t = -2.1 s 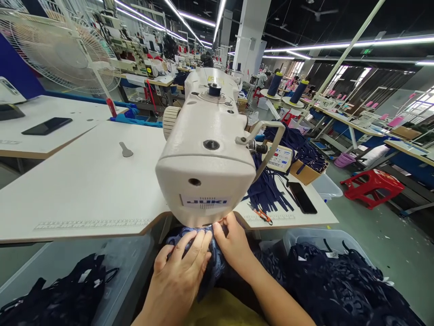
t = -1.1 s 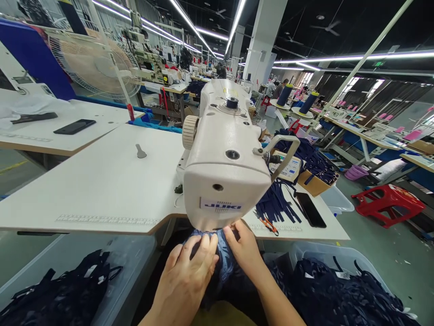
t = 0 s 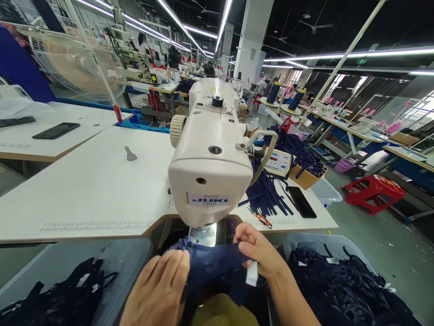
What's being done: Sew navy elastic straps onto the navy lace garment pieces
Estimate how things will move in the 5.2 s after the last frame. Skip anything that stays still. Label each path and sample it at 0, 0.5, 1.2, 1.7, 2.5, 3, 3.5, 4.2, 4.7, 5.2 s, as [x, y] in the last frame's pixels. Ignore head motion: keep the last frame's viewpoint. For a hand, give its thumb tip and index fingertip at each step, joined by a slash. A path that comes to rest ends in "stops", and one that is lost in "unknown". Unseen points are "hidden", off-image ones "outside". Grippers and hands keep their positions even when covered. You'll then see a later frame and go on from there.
navy lace bra: [214, 264] [205, 239] [201, 238] [201, 239] [200, 237] [200, 238] [196, 239] [213, 271] [255, 257] [242, 268]
left hand: [179, 276]/[189, 255] [185, 258]/[208, 241] [186, 257]/[208, 240] [185, 258]/[207, 240] [186, 260]/[205, 237] [188, 260]/[203, 238] [182, 248]/[185, 227] [158, 266]/[136, 286] unknown
right hand: [238, 243]/[237, 236] [219, 234]/[217, 224] [217, 229]/[208, 225] [217, 229]/[207, 228] [217, 226]/[214, 235] [216, 226]/[210, 234] [218, 227]/[206, 232] [243, 244]/[243, 249] [299, 213]/[298, 212] [251, 242]/[249, 244]

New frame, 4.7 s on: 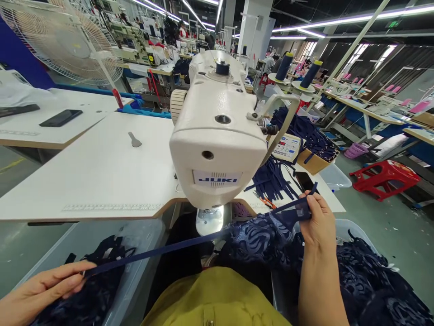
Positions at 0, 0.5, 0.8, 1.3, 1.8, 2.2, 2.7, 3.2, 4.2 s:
navy lace bra: [261, 237] [249, 247] [214, 262] [215, 266] [216, 264] [221, 258] [211, 257] [213, 260] [226, 251]
right hand: [308, 196]/[307, 196] [257, 224]/[256, 225] [221, 243]/[216, 241] [214, 239]/[212, 242] [219, 244]/[211, 241] [225, 242]/[221, 230] [223, 244]/[220, 247] [220, 249]/[212, 253] [222, 259]/[224, 257]

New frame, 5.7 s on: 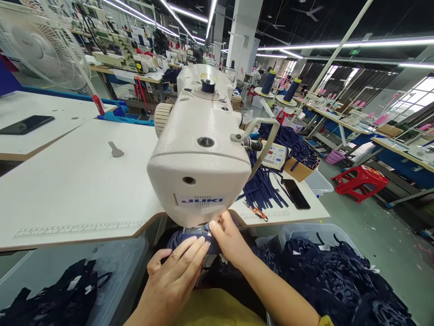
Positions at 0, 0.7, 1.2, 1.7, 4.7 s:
navy lace bra: [193, 239] [188, 235] [187, 235] [186, 235] [115, 278]
left hand: [197, 262]/[208, 246] [205, 250]/[208, 232] [200, 255]/[209, 245] [204, 249]/[208, 232] [189, 290]/[198, 278]
right hand: [210, 224]/[210, 221] [207, 210]/[201, 209] [208, 211]/[202, 209] [209, 211]/[201, 211] [197, 306]/[194, 275]

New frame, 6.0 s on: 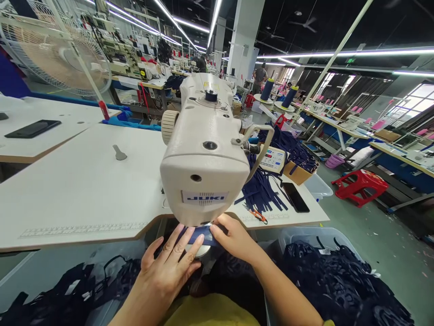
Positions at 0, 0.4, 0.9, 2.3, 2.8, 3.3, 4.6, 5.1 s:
navy lace bra: [202, 237] [199, 237] [199, 236] [207, 266] [208, 269] [208, 268] hidden hidden
left hand: [196, 260]/[204, 240] [193, 256]/[202, 236] [194, 256]/[201, 236] [159, 257]/[164, 252] [186, 266]/[208, 246] [176, 262]/[203, 239] unknown
right hand: [214, 228]/[206, 224] [213, 224]/[205, 229] [212, 225]/[205, 229] [228, 241]/[225, 246] [212, 228]/[213, 227] [214, 221]/[214, 222] [246, 201]/[243, 204] [250, 190]/[251, 192]

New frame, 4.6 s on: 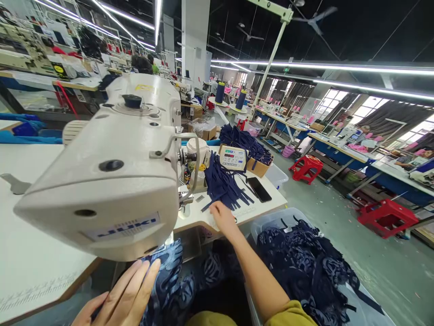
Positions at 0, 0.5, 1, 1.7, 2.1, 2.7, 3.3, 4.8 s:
navy lace bra: hidden hidden [160, 276] [162, 288] [158, 275] [161, 267] [165, 272] [164, 275]
navy elastic strap: hidden [220, 193] [232, 189] [186, 232] [185, 231] [183, 235] hidden hidden
right hand: [212, 207]/[210, 211] [216, 195]/[217, 196] [230, 184]/[229, 189] [176, 240]/[174, 234] [170, 249]/[168, 238] [174, 243]/[173, 239] [164, 234]/[161, 239] [162, 235]/[154, 237]

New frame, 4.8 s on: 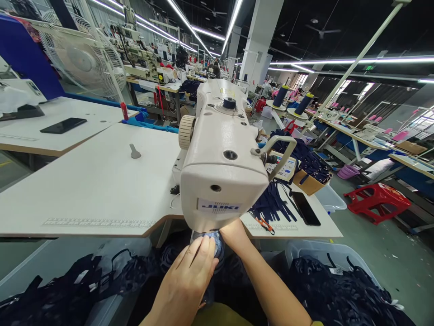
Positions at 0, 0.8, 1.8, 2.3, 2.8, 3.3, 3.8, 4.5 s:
navy lace bra: [212, 252] [212, 251] [208, 256] [210, 267] [212, 280] [214, 296] [210, 303] [220, 305]
navy elastic strap: hidden hidden hidden [222, 239] [286, 240] [214, 263] [213, 267] [217, 281]
left hand: [214, 260]/[216, 242] [215, 259]/[217, 239] [206, 264]/[203, 241] unknown
right hand: [212, 217]/[205, 216] [213, 215]/[206, 212] [213, 216]/[207, 217] [265, 202]/[265, 206] [345, 219]/[340, 214] [217, 267]/[215, 265] [217, 269]/[212, 271] [218, 267]/[212, 270]

